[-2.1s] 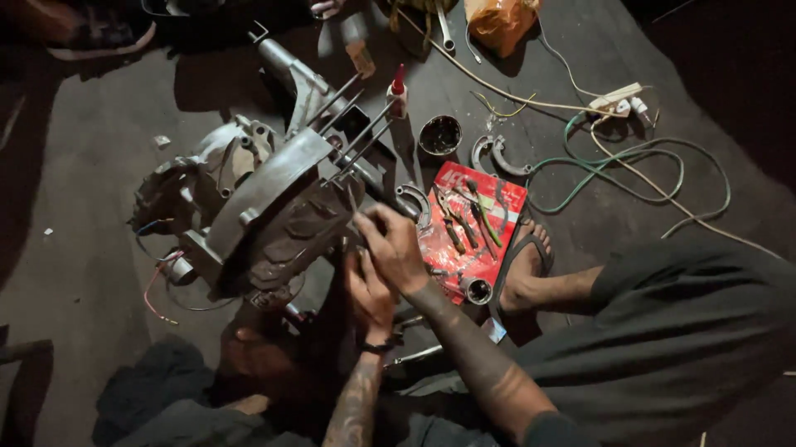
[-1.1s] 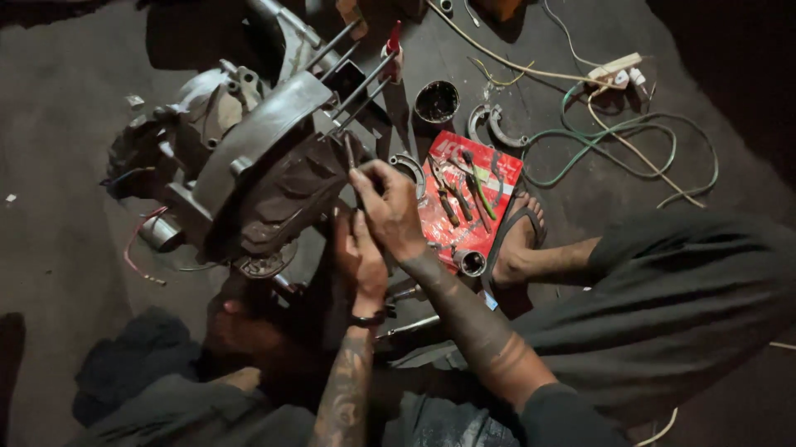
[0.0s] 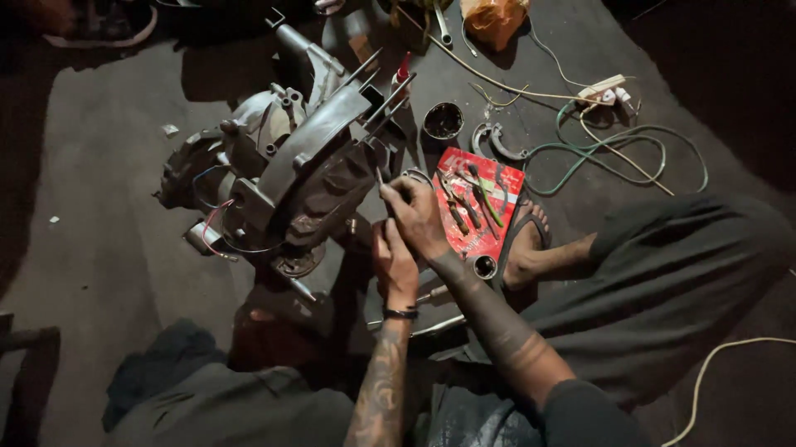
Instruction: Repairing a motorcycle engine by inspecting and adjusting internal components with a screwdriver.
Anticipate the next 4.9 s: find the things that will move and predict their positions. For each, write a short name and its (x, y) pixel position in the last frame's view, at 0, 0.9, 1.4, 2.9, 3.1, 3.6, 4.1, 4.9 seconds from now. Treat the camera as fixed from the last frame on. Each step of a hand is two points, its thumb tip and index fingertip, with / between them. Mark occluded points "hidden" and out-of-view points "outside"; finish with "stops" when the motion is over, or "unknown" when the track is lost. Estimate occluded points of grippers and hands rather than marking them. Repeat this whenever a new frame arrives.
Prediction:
screwdriver with yellow and black handle: (383, 192) (386, 174) (380, 171) (379, 187) stops
left hand: (389, 222)/(394, 222) (393, 215)/(396, 209) (383, 212)/(385, 206) (385, 219)/(384, 215) (382, 214)/(374, 211) (389, 212)/(381, 212) (384, 215)/(376, 218) (401, 217)/(387, 209)
right hand: (383, 186)/(383, 194) (388, 172)/(391, 184) (381, 166)/(382, 177) (387, 178)/(383, 188) (387, 169)/(383, 180) (385, 174)/(382, 186) (388, 167)/(388, 188) (390, 170)/(391, 183)

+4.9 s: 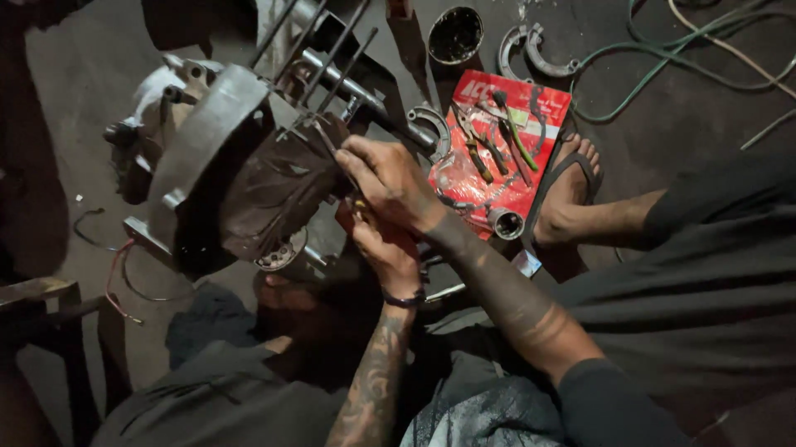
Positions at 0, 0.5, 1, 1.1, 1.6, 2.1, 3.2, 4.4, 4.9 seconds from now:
screwdriver with yellow and black handle: (341, 165) (340, 162) (361, 190) (357, 191) (347, 189) (338, 175) (346, 186) (356, 204) (360, 205)
left hand: (374, 204)/(362, 189) (376, 215)/(356, 195) (413, 248)/(367, 235) (399, 237)/(370, 229) (364, 238)/(352, 219) (326, 214)/(333, 212) (353, 208)/(345, 204) (370, 236)/(367, 239) (388, 253)/(376, 237)
right hand: (342, 155)/(349, 170) (346, 155)/(351, 172) (365, 190)/(359, 192) (359, 192)/(355, 192) (356, 194)/(351, 189) (347, 181)/(339, 173) (344, 200)/(340, 209) (359, 209)/(359, 227) (365, 208)/(360, 217)

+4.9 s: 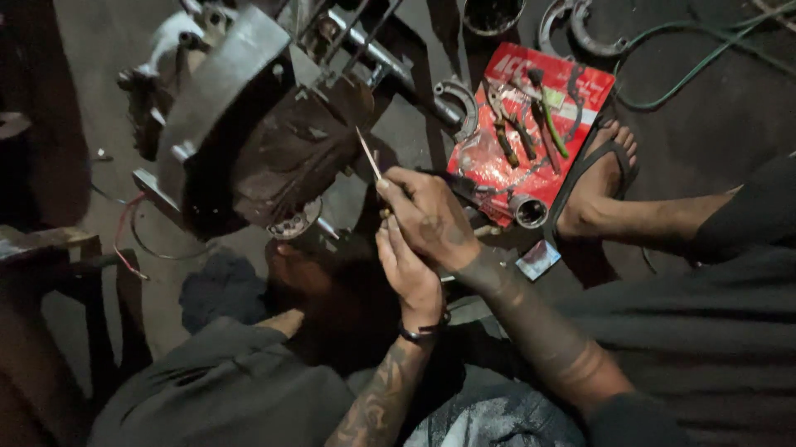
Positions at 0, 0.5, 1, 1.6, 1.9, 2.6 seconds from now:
screwdriver with yellow and black handle: (379, 181) (369, 165) (366, 159) (369, 156) (387, 161) (373, 147)
left hand: (403, 234)/(392, 217) (384, 221)/(377, 206) (378, 197)/(368, 194) (379, 203)/(373, 197) (395, 214)/(376, 222) (372, 191)/(364, 183)
right hand: (384, 184)/(378, 193) (373, 167)/(377, 191) (375, 162)/(371, 186) (376, 163)/(370, 186) (390, 167)/(379, 187) (374, 151)/(368, 172)

